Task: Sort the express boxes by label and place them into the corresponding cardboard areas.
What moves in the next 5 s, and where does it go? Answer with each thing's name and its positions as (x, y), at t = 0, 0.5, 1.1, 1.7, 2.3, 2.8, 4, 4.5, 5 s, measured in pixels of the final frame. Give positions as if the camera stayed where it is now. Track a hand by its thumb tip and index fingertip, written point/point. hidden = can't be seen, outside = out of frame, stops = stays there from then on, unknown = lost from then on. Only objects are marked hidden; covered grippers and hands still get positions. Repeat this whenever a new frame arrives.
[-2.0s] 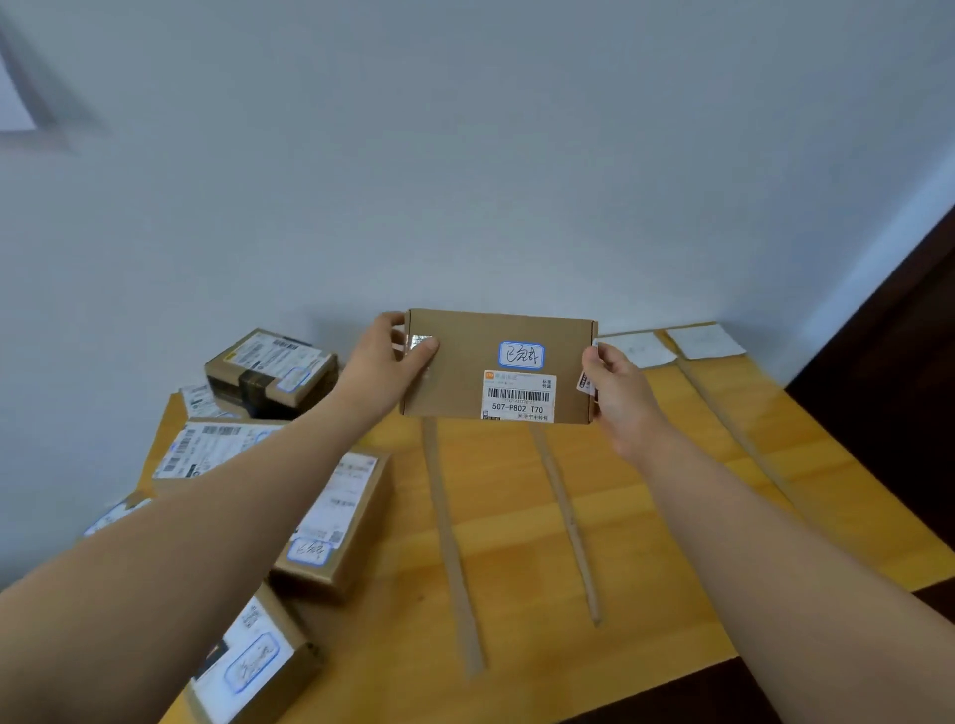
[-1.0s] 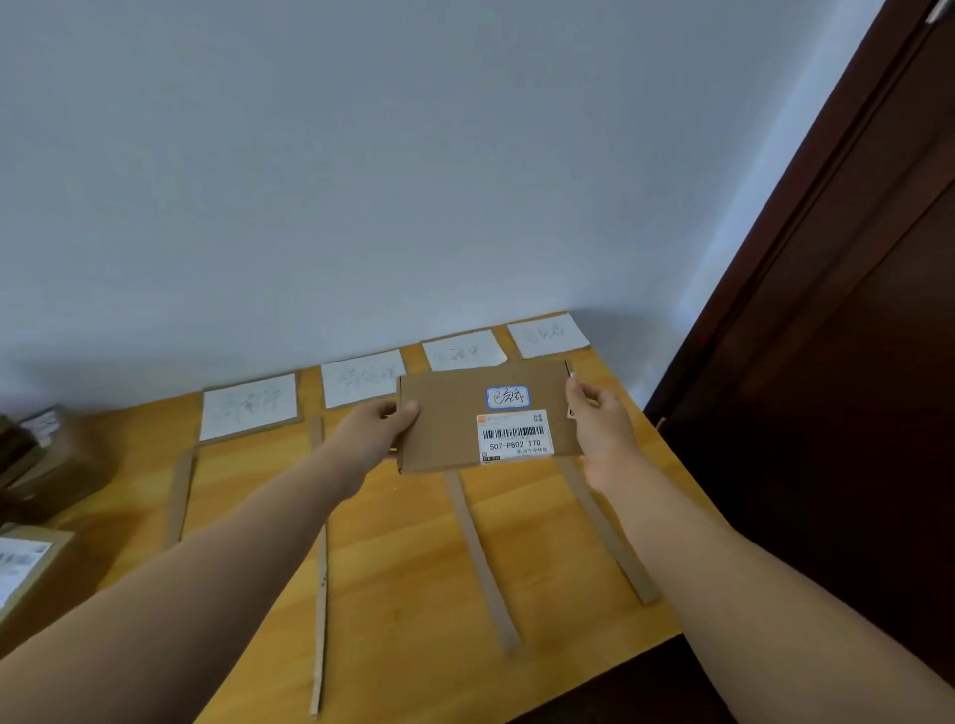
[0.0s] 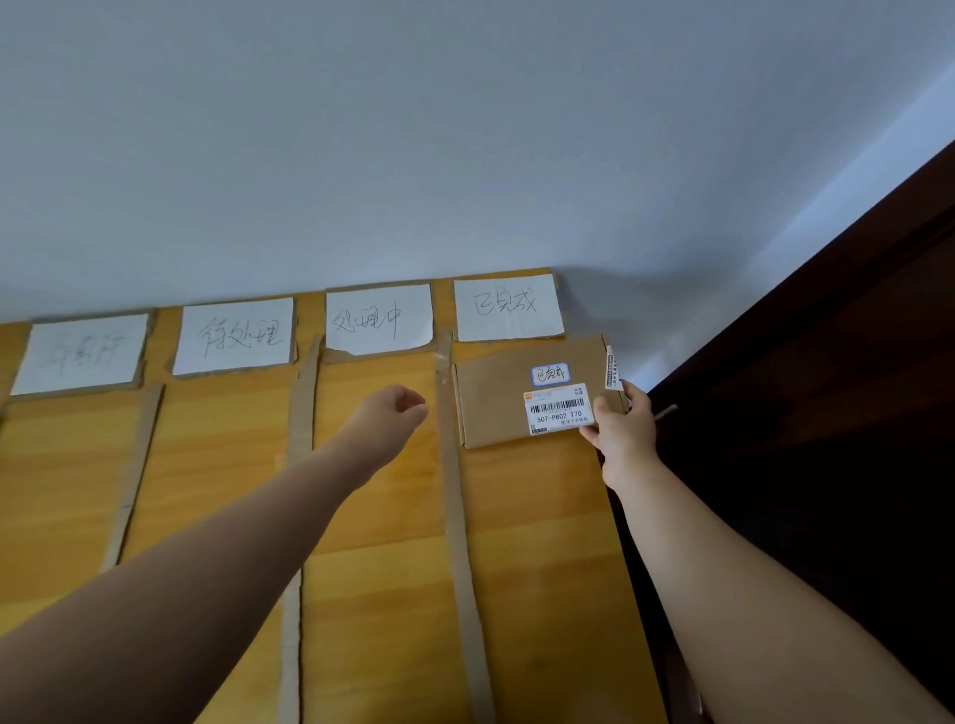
flat brown cardboard mailer box: (536, 391) (529, 388) (529, 380) (531, 370) stops
left hand: (421, 405)/(422, 399) (437, 394)/(436, 387) (394, 414)/(394, 398) outside outside outside outside outside outside
right hand: (598, 405)/(612, 385) (570, 389)/(603, 395) (574, 398)/(610, 377) (279, 473)/(307, 434) outside outside outside outside outside

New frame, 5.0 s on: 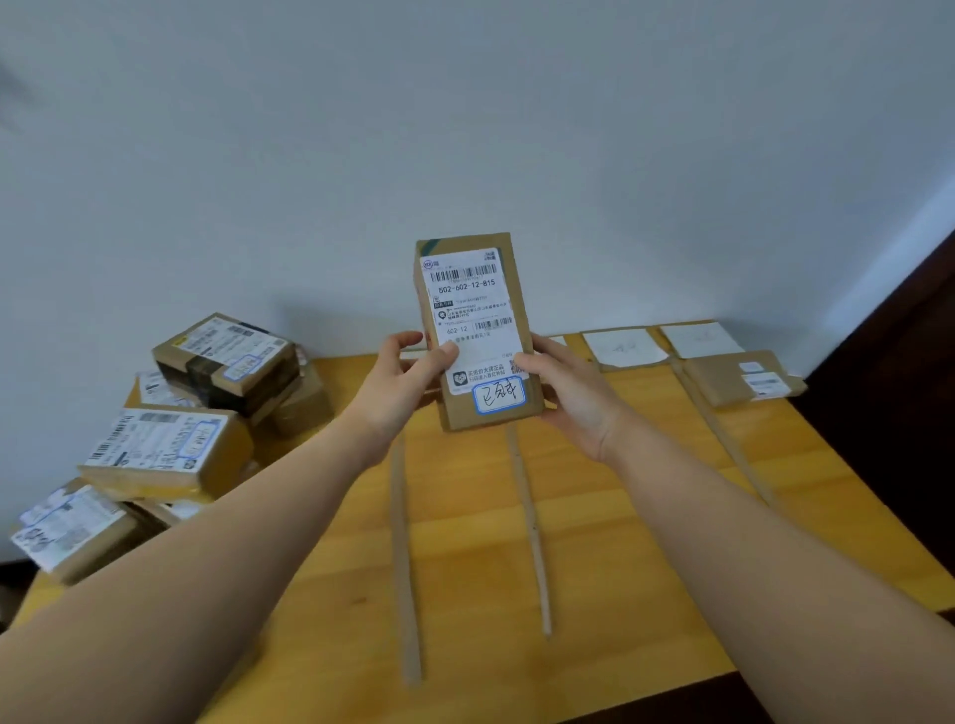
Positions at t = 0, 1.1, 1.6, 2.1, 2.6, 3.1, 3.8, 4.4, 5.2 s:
long cardboard box with orange print: (476, 330) (775, 448) (813, 455) (796, 441) (792, 437) (798, 428) stops
small box with yellowish tape: (167, 452) (167, 452) (167, 452) (167, 452) (167, 452) (167, 452) (167, 452) (192, 458) (278, 409)
left hand: (453, 343)/(429, 333) (709, 425)/(689, 419) (751, 419)/(738, 417) (767, 413)/(754, 409) (758, 396)/(740, 392) (650, 362)/(638, 357) (280, 401)/(276, 386) (186, 446)/(107, 440) (219, 360)/(208, 340)
right hand: (510, 360)/(504, 335) (833, 437)/(826, 451) (872, 444)/(858, 456) (856, 432)/(853, 442) (865, 419)/(859, 424) (733, 377)/(724, 374) (409, 407)/(408, 396) (274, 436)/(285, 425) (270, 407)/(305, 402)

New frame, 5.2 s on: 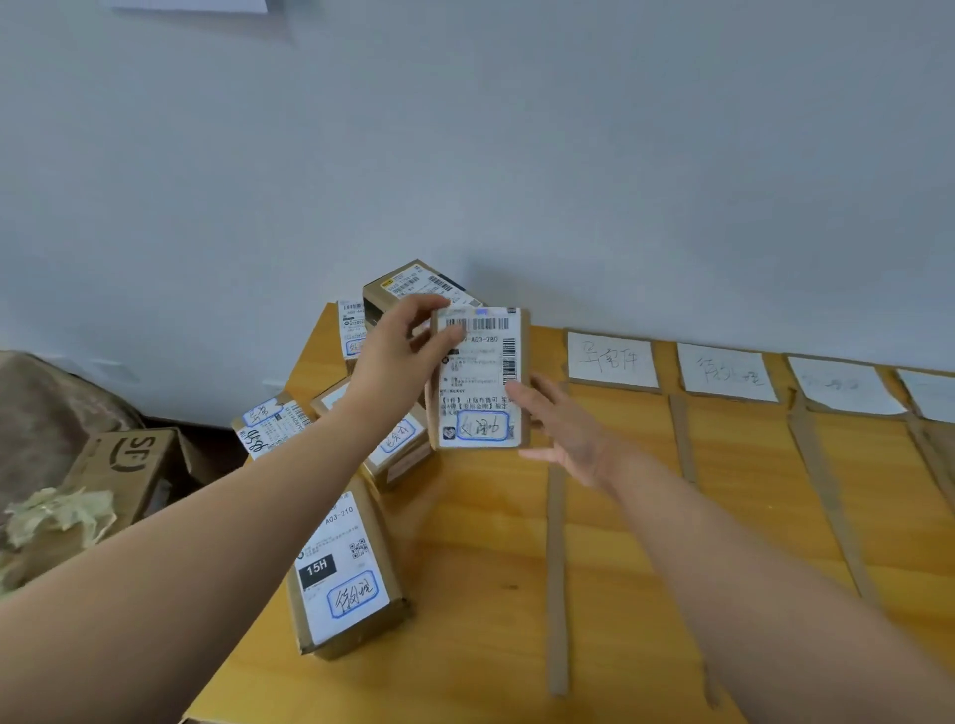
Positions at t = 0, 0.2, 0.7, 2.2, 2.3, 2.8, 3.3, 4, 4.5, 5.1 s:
small box with yellowish tape: (479, 378) (522, 360) (555, 359) (910, 460) (916, 474) (900, 482) (876, 450) (897, 443) stops
left hand: (460, 325)/(449, 300) (494, 313)/(461, 278) (518, 309)/(493, 303) (875, 438)/(854, 447) (868, 441)/(852, 450) (858, 448)/(845, 454) (847, 425)/(835, 429) (812, 429)/(799, 435) (619, 393)/(617, 393) (442, 383)/(438, 373)
right hand: (496, 384)/(506, 377) (536, 372)/(535, 369) (575, 372)/(562, 366) outside/(948, 463) outside outside/(948, 483) (943, 443)/(932, 453) outside (737, 421)/(732, 401) (533, 411)/(542, 384)

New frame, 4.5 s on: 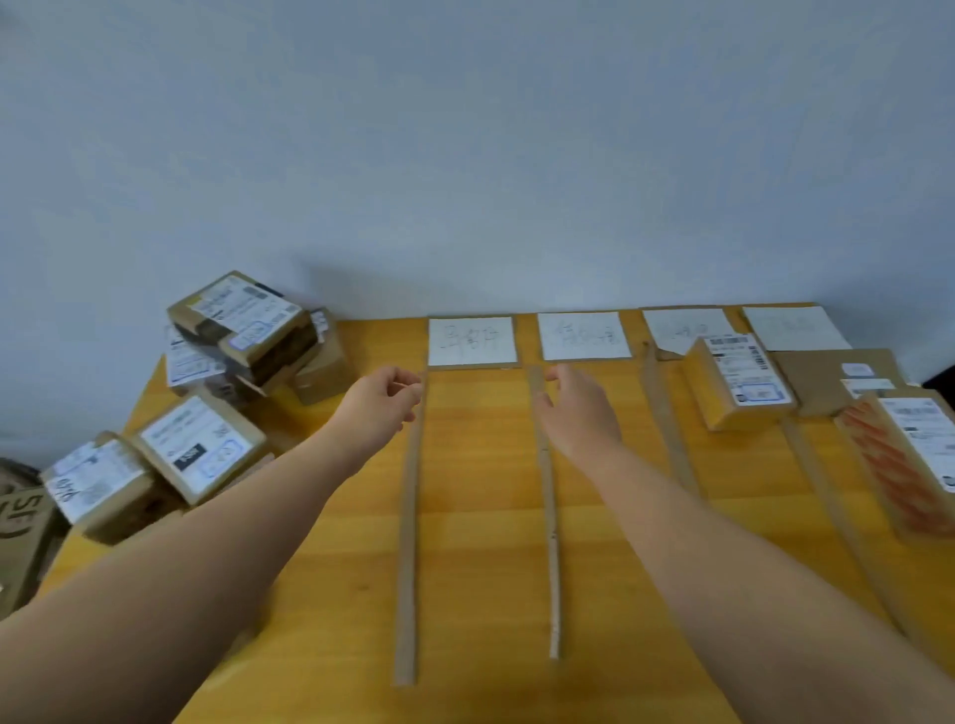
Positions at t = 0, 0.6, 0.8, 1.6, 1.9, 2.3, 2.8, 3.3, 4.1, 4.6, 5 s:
cardboard box with black tape: (242, 327) (242, 327) (242, 327) (327, 330) (357, 334) (354, 347) (373, 357) (490, 402) (616, 423) (612, 398) (607, 385)
left hand: (416, 381)/(420, 380) (240, 399)/(244, 388) (237, 378)/(216, 380) (269, 380)/(272, 363) (271, 398)/(280, 371) (252, 419)/(276, 372) (285, 424)/(295, 382) (388, 419)/(394, 409) (540, 424)/(540, 420) (534, 394)/(533, 392) (532, 393)/(533, 391)
right hand: (544, 388)/(547, 368) (340, 412)/(356, 382) (316, 414)/(337, 382) (334, 332)/(348, 341) (336, 339)/(356, 346) (338, 354)/(361, 360) (363, 361)/(384, 369) (496, 394)/(512, 416) (648, 416)/(652, 418) (640, 382)/(648, 390) (640, 373)/(648, 385)

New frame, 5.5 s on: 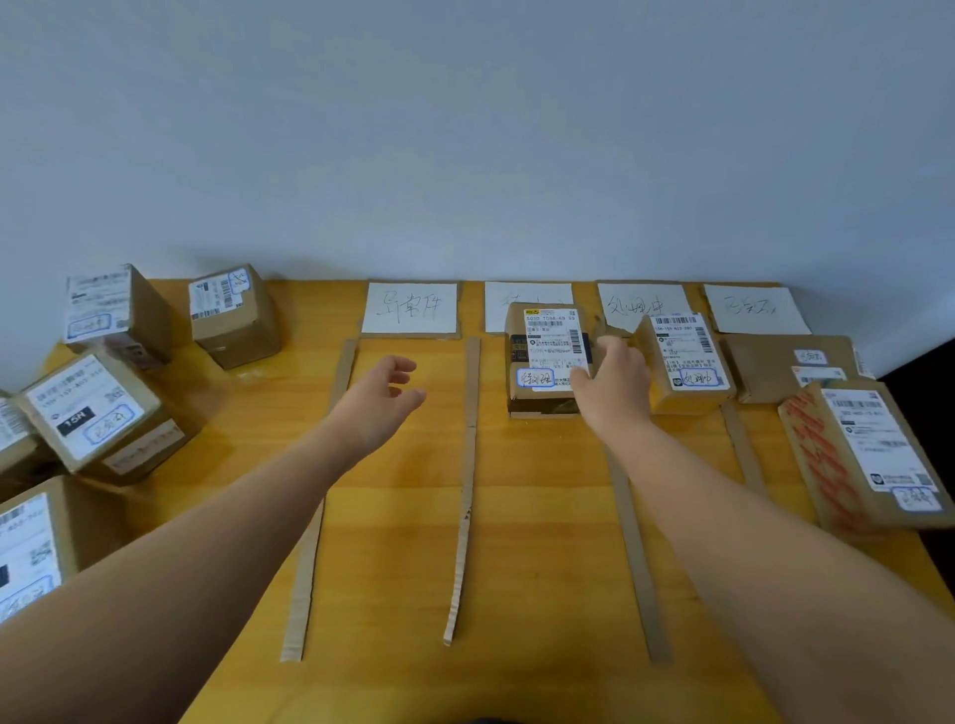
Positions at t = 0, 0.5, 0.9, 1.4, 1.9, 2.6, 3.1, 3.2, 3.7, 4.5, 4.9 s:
cardboard box with 15H label: (101, 417) (101, 417) (122, 412) (167, 417) (197, 430) (192, 321) (185, 308) (185, 304) (292, 345) (716, 514) (798, 553)
left hand: (424, 385)/(416, 362) (203, 410)/(209, 370) (83, 434)/(48, 369) (111, 435)/(72, 370) (127, 419)/(115, 396) (115, 352)/(131, 324) (95, 337)/(112, 307) (91, 333)/(105, 301) (209, 362)/(223, 341) (686, 534)/(651, 517) (717, 536)/(699, 526)
right hand: (578, 363)/(597, 342) (345, 390)/(354, 363) (202, 431)/(221, 408) (187, 427)/(209, 408) (188, 434)/(209, 427) (195, 359)/(212, 322) (190, 358)/(216, 319) (195, 360)/(220, 321) (311, 400)/(331, 370) (787, 556)/(765, 541) (877, 573)/(865, 572)

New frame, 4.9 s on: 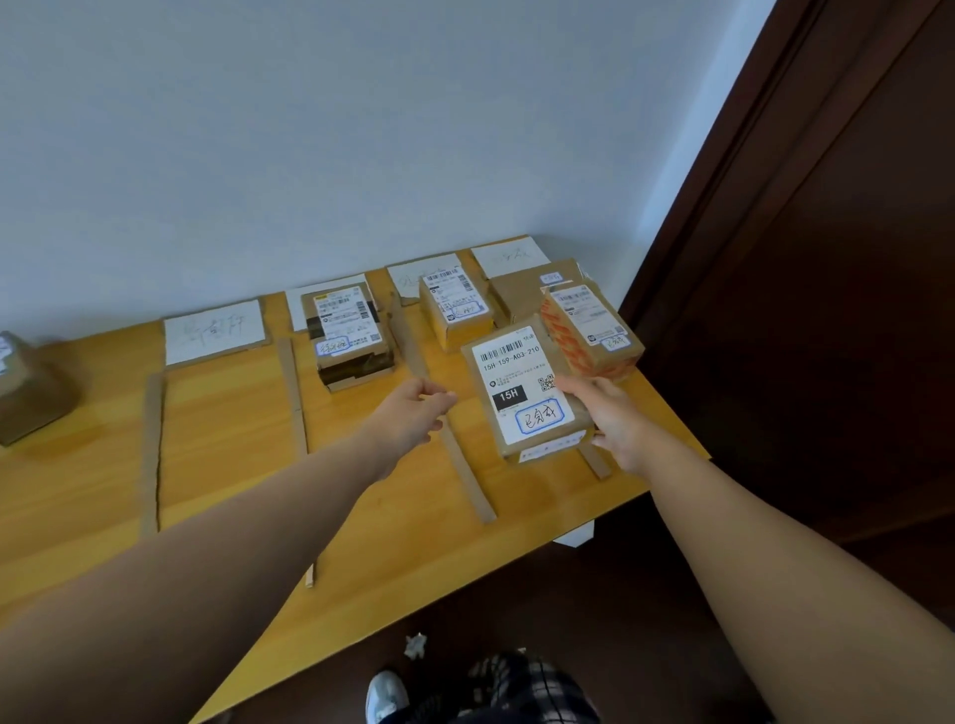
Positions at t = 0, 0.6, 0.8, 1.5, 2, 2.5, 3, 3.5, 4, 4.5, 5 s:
cardboard box with 15H label: (525, 391) (642, 410) (639, 413) (651, 406) (651, 404) (646, 413) (646, 413) hidden hidden hidden hidden
small cardboard cube box: (30, 388) (30, 388) (30, 388) (30, 388) (30, 388) (30, 388) (30, 388) (30, 388) (30, 388) (29, 389) (44, 408)
left hand: (454, 391)/(450, 394) (555, 394)/(550, 399) (561, 395)/(554, 400) (580, 388)/(574, 393) (583, 396)/(577, 399) (479, 370)/(474, 372) (186, 428)/(194, 427) outside outside outside outside
right hand: (552, 376)/(561, 385) (670, 394)/(667, 401) (672, 402)/(667, 409) (684, 396)/(688, 407) (690, 386)/(698, 408) (605, 352)/(598, 340) (348, 382)/(349, 366) (162, 391)/(163, 375) (21, 423)/(44, 396) (41, 398)/(70, 377) outside/(55, 407)

